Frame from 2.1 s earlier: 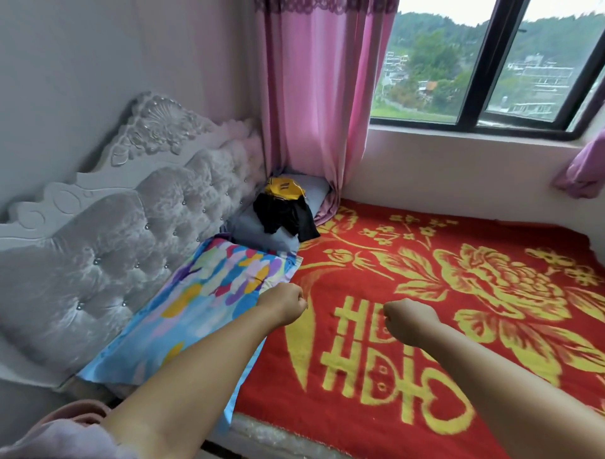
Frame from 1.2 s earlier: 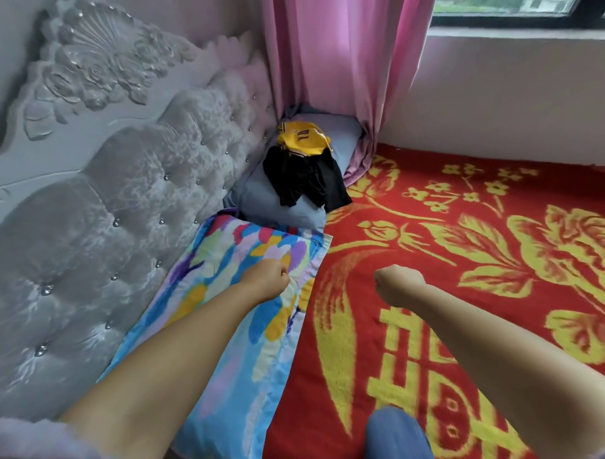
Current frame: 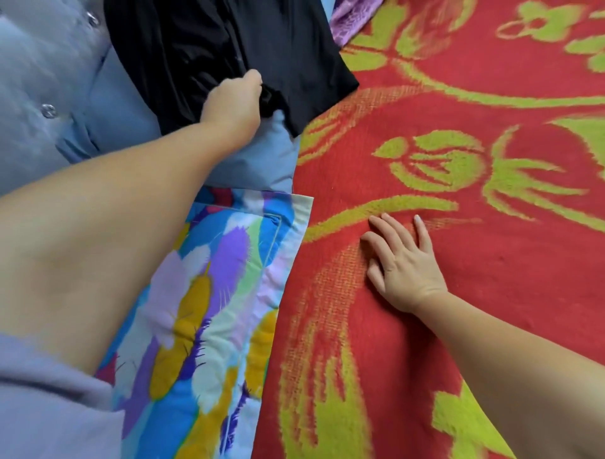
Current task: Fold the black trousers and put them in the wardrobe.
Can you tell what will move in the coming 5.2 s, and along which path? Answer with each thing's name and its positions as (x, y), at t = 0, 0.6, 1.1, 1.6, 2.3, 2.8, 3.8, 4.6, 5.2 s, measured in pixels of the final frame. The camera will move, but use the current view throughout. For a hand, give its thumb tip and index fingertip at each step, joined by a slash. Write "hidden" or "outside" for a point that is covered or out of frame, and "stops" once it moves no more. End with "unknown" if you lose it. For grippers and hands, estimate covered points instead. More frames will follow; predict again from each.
black garment: (232, 52) (230, 273) hidden hidden hidden hidden hidden hidden hidden
yellow Lakers jersey: outside (233, 131) hidden hidden hidden hidden hidden hidden hidden
left hand: (246, 87)/(246, 92) (276, 337)/(281, 368) unknown
right hand: (371, 260)/(368, 238) (329, 338)/(330, 272) unknown

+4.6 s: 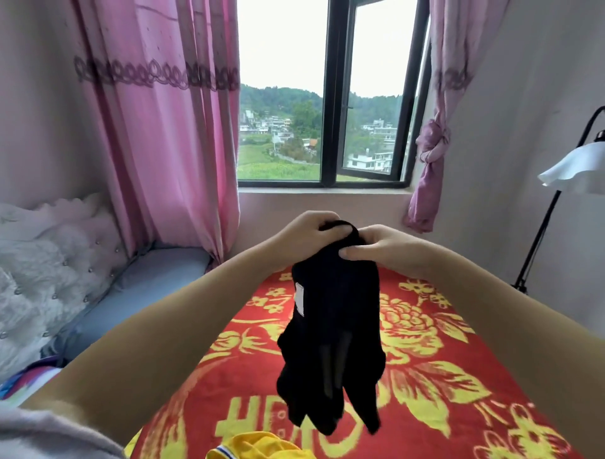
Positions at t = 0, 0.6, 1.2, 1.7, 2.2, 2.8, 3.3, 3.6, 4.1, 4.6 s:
black garment: (334, 326) (362, 319) (335, 335) (351, 363) (332, 343) (302, 316) (310, 320) (322, 322) (361, 329) (473, 331)
left hand: (349, 226)/(346, 235) (267, 263)/(275, 265) (286, 242)/(292, 256) (343, 258)/(344, 231) (353, 246)/(351, 248) (337, 218)/(321, 220) (344, 218)/(330, 219) (322, 230)/(310, 227) (356, 238)/(355, 240) (447, 251)/(441, 253)
right hand: (337, 254)/(327, 252) (396, 199)/(392, 195) (401, 242)/(406, 256) (351, 269)/(332, 251) (376, 312)/(368, 311) (374, 297)/(368, 274) (330, 317)/(332, 335) (408, 293)/(398, 305) (429, 338)/(423, 350) (584, 330)/(576, 333)

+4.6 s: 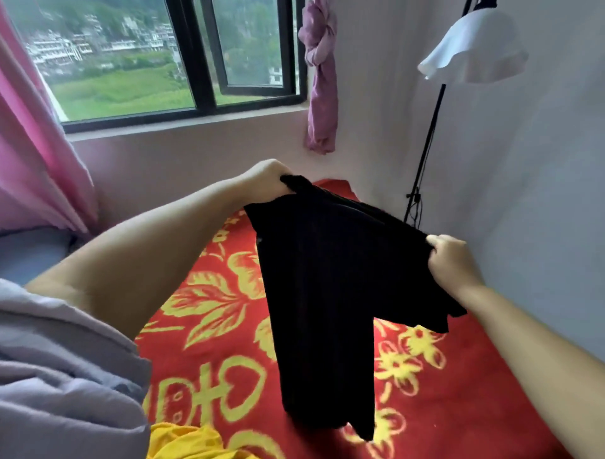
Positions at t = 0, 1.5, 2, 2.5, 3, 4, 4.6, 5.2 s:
black garment: (331, 284) (317, 373) (322, 371) (322, 372) (322, 370) (311, 372) (318, 363) (330, 344)
left hand: (292, 191)/(288, 194) outside outside outside (256, 430)/(224, 425) outside/(322, 457) (243, 417)/(229, 398) (269, 331)/(273, 335)
right hand: (441, 254)/(434, 259) (359, 444)/(363, 432) (368, 401)/(369, 395) (379, 430)/(377, 424) (350, 420)/(355, 414) (331, 408)/(326, 413) outside/(285, 448) (335, 392)/(339, 384)

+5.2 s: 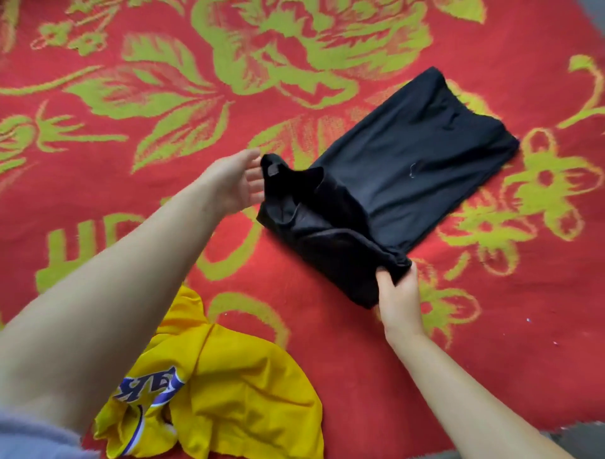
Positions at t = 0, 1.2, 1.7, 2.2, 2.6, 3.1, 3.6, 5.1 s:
black garment: (383, 189) (419, 259) (426, 281) (424, 255) (427, 255) (427, 252) (427, 265) (426, 271)
left hand: (262, 157)/(270, 165) (322, 379)/(351, 328) (335, 333)/(352, 330) (362, 244)/(362, 242) (353, 246)/(335, 239) (355, 288)/(386, 275) (379, 216)/(377, 190) (385, 320)/(418, 281)
right hand: (376, 265)/(384, 254) (413, 412)/(408, 341) (485, 386)/(466, 390) (474, 279)/(487, 281) (486, 290)/(514, 280) (462, 331)/(440, 296) (510, 245)/(507, 223) (433, 322)/(442, 269)

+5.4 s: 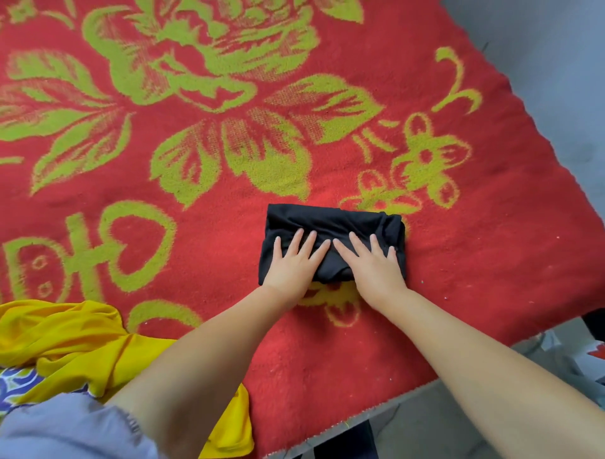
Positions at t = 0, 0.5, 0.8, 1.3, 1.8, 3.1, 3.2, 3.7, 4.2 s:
black garment: (333, 243) (62, 152) hidden hidden hidden outside outside outside outside
left hand: (299, 267)/(325, 233) (53, 199)/(74, 103) outside unknown
right hand: (364, 268)/(337, 233) (207, 162)/(125, 92) outside unknown

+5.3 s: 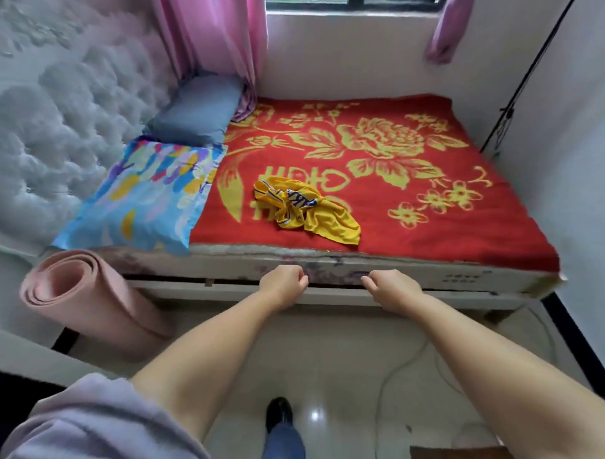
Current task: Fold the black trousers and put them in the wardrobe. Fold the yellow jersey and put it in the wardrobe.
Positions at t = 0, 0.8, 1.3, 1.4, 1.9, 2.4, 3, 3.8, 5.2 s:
yellow Lakers jersey: (304, 208) (304, 208) (304, 208) (301, 208) (297, 212) (297, 149) (304, 71) (305, 81) (301, 68)
left hand: (305, 275)/(300, 284) (290, 199)/(288, 207) (283, 199)/(280, 205) (279, 196)/(271, 200) (257, 206)/(263, 200) (263, 103)/(266, 99) outside (258, 4)/(271, 2) outside
right hand: (365, 276)/(377, 291) (337, 200)/(343, 209) (307, 192)/(309, 197) (297, 190)/(295, 190) (290, 193)/(289, 193) (314, 101)/(309, 103) (329, 29)/(325, 28) outside/(360, 3) outside/(347, 4)

